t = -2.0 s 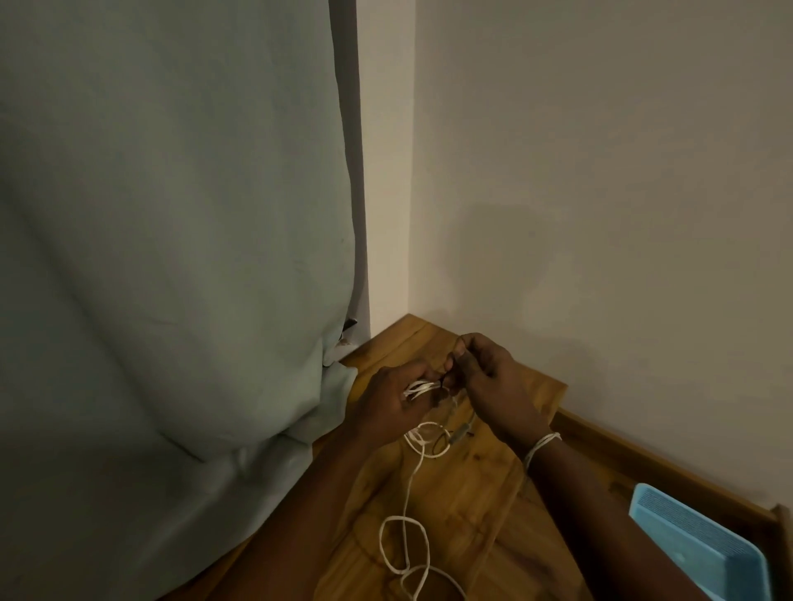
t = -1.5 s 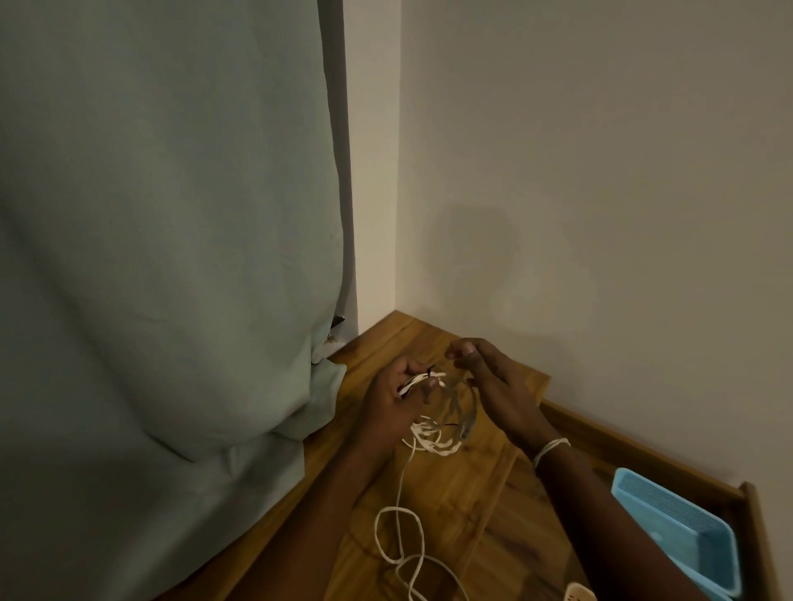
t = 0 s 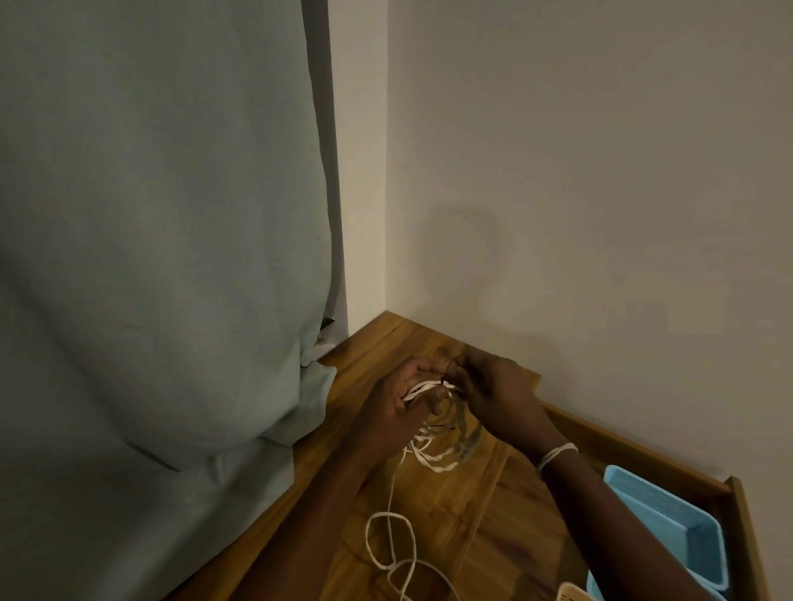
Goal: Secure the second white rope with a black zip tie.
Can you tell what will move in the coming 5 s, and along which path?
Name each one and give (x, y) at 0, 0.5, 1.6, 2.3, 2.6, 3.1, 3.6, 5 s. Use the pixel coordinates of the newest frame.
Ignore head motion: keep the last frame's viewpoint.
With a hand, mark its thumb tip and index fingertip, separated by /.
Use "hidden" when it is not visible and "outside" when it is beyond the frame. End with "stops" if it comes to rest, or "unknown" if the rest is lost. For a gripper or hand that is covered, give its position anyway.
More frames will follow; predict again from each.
coiled white and grey cable: (436, 424) (441, 428) (439, 416) (441, 393) (440, 390) (435, 391) (427, 392) (604, 473)
black zip tie: (444, 380) (452, 385) (455, 379) (456, 371) (456, 370) (452, 370) (445, 371) (602, 433)
left hand: (445, 384)/(444, 368) (447, 380)/(447, 382) (458, 394)/(455, 379) (467, 382)/(454, 369) (468, 379)/(456, 370) (464, 376)/(452, 364) (446, 385)/(441, 364) (594, 433)/(604, 428)
right hand: (451, 368)/(450, 381) (456, 366)/(455, 383) (466, 371)/(458, 376) (465, 367)/(462, 356) (463, 368)/(457, 360) (462, 364)/(458, 356) (453, 375)/(443, 358) (635, 452)/(627, 434)

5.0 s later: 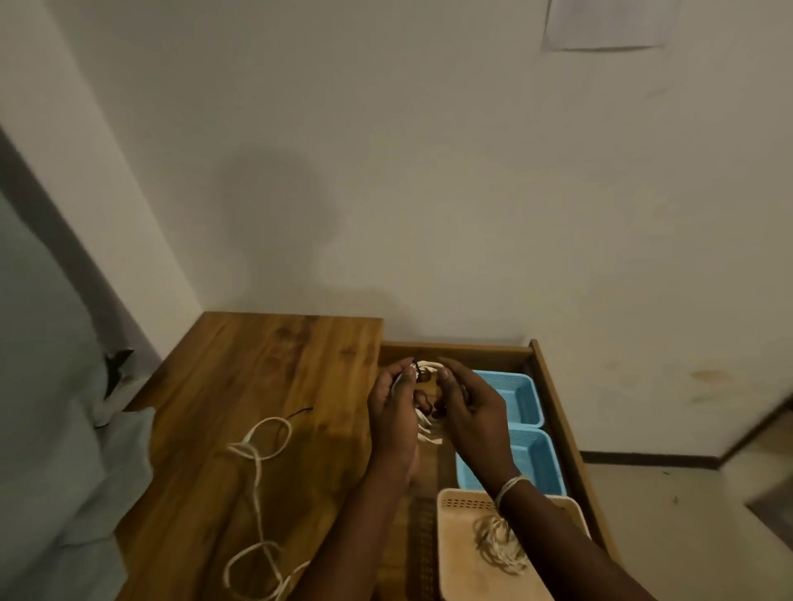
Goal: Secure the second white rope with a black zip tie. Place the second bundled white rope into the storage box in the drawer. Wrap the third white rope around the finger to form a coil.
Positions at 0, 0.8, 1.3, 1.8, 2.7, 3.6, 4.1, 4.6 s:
coiled white and grey cable: (428, 403) (516, 459) (513, 448) (510, 446) hidden hidden hidden hidden
white cable: (258, 502) (258, 502) (258, 502) (258, 502) (266, 569) (229, 485) (226, 478) (196, 528)
black zip tie: (418, 368) (505, 444) (503, 438) (511, 434) hidden hidden hidden hidden
left hand: (411, 371)/(419, 362) (500, 463)/(504, 459) (505, 451)/(500, 450) (497, 442)/(491, 440) (165, 570)/(166, 563) outside (165, 595)/(73, 585) (9, 534)/(58, 563)
right hand: (445, 373)/(437, 359) (533, 455)/(530, 458) (526, 460)/(526, 449) (510, 448)/(521, 446) outside (170, 492)/(156, 512) (210, 503)/(234, 491) (100, 564)/(42, 539)

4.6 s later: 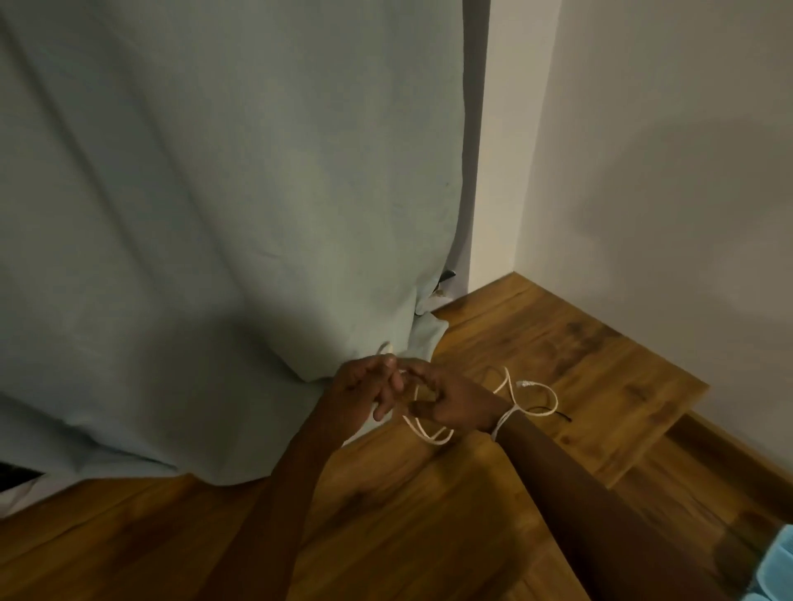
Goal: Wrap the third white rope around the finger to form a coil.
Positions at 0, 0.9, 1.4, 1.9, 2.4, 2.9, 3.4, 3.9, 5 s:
white cable: (436, 427) (476, 339) (409, 333) (402, 308) (391, 320) (410, 309) (420, 299) (393, 279) (375, 281)
left hand: (391, 354)/(398, 389) (352, 253)/(373, 240) (379, 310)/(387, 304) (390, 233)/(419, 247) (394, 308)/(390, 327) (393, 301)/(395, 323) (394, 254)/(420, 263) (409, 280)/(405, 304) (405, 290)/(397, 314)
right hand: (403, 406)/(388, 366) (427, 343)/(425, 360) (432, 321)/(433, 328) (399, 331)/(393, 350) (412, 311)/(415, 308) (448, 359)/(457, 357) (414, 336)/(439, 334) (421, 295)/(419, 291) (421, 307)/(428, 310)

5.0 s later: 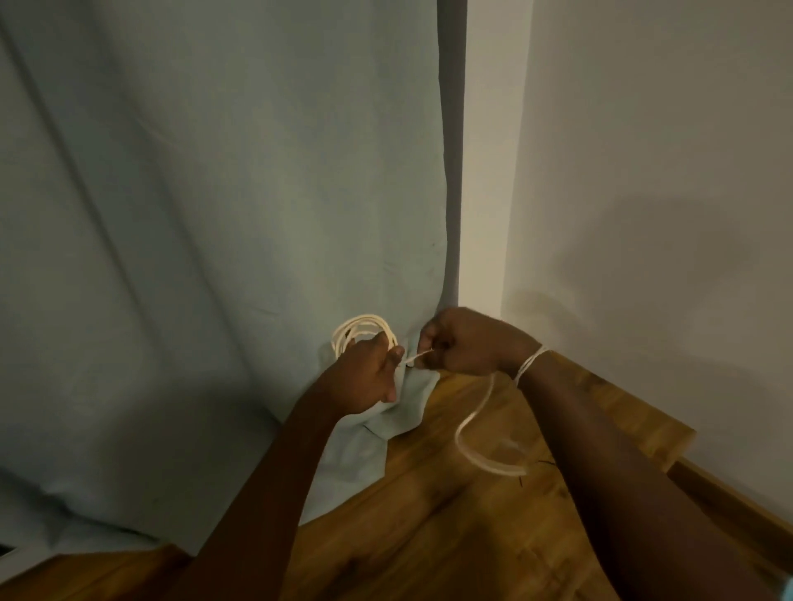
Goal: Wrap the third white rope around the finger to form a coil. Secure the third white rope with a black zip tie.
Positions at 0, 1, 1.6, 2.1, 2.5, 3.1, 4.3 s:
white cable: (369, 335) (387, 329) (408, 335) (394, 339) (394, 374) (443, 431) (471, 394)
black zip tie: (540, 462) (540, 462) (540, 462) (540, 462) (540, 462) (540, 462) (508, 366)
left hand: (399, 344)/(391, 367) (412, 342)/(404, 351) (380, 307)/(391, 332) (370, 320)/(382, 345) (371, 354)/(397, 367) (422, 395)/(436, 418) (453, 371)/(467, 386)
right hand: (414, 360)/(420, 362) (438, 366)/(427, 390) (440, 300)/(408, 312) (410, 327)/(406, 304) (409, 348)/(399, 338) (500, 428)/(492, 412) (498, 388)/(492, 397)

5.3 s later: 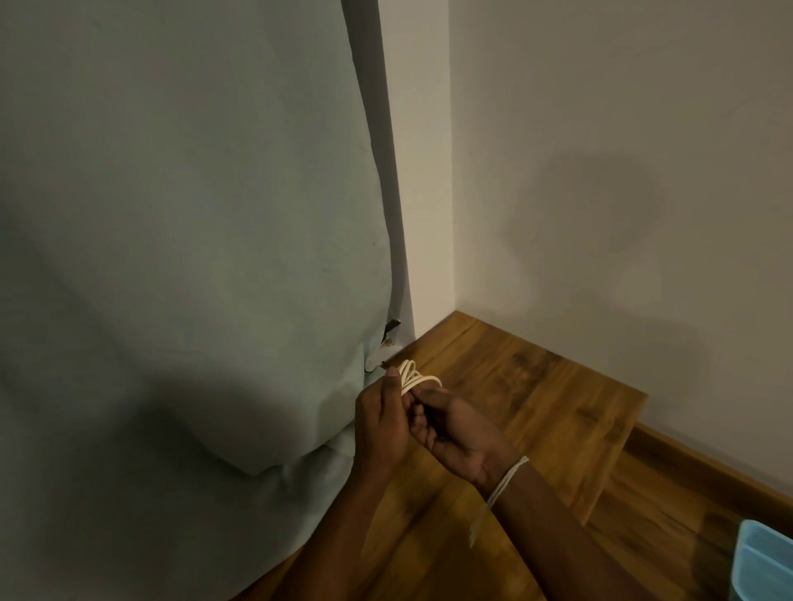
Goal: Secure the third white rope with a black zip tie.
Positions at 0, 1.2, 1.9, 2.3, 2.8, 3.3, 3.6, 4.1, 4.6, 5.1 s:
white cable: (415, 379) (408, 391) (416, 433) (419, 433) (423, 418) (423, 408) (427, 425) (423, 422) (429, 414) (445, 412)
black zip tie: hidden hidden (403, 378) (394, 385) (392, 372) (390, 365) (385, 381) (367, 370) (382, 367) (403, 369)
left hand: (392, 371)/(414, 382) (383, 377)/(389, 375) (405, 371)/(410, 361) (419, 365)/(421, 362) (425, 351)/(429, 347) (422, 345)/(429, 337) (434, 350)/(438, 339) (430, 348)/(429, 347) (434, 367)/(429, 369) (455, 371)/(440, 371)
right hand: (410, 390)/(399, 387) (400, 398)/(390, 396) (435, 374)/(430, 355) (432, 368)/(424, 365) (439, 349)/(430, 343) (442, 346)/(433, 346) (442, 344)/(434, 354) (437, 342)/(432, 351) (466, 309)/(453, 322) (480, 297)/(464, 308)

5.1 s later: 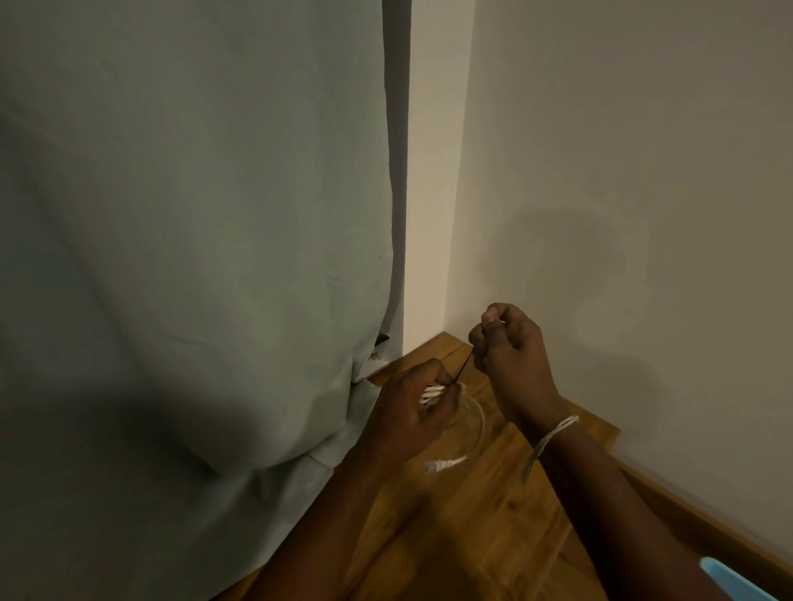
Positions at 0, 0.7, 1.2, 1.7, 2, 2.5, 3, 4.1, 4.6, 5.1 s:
white cable: (449, 424) (452, 430) (439, 418) (457, 421) (439, 402) (439, 400) (464, 436) (467, 458) (462, 464) (451, 447)
black zip tie: (462, 368) (447, 371) (455, 364) (458, 369) (444, 363) (445, 369) (462, 402) (465, 420) (467, 412) (458, 398)
left hand: (462, 385)/(447, 384) (445, 379)/(449, 376) (447, 370)/(445, 365) (452, 384)/(448, 365) (436, 371)/(438, 349) (449, 380)/(443, 354) (466, 414)/(467, 381) (469, 428)/(474, 392) (466, 427)/(468, 395) (452, 408)/(454, 380)
right hand: (490, 317)/(475, 326) (463, 343)/(445, 351) (466, 346)/(460, 338) (466, 376)/(461, 349) (453, 379)/(457, 363) (439, 385)/(451, 365) (460, 423)/(454, 381) (481, 420)/(467, 413) (465, 398)/(465, 386) (473, 396)/(462, 386)

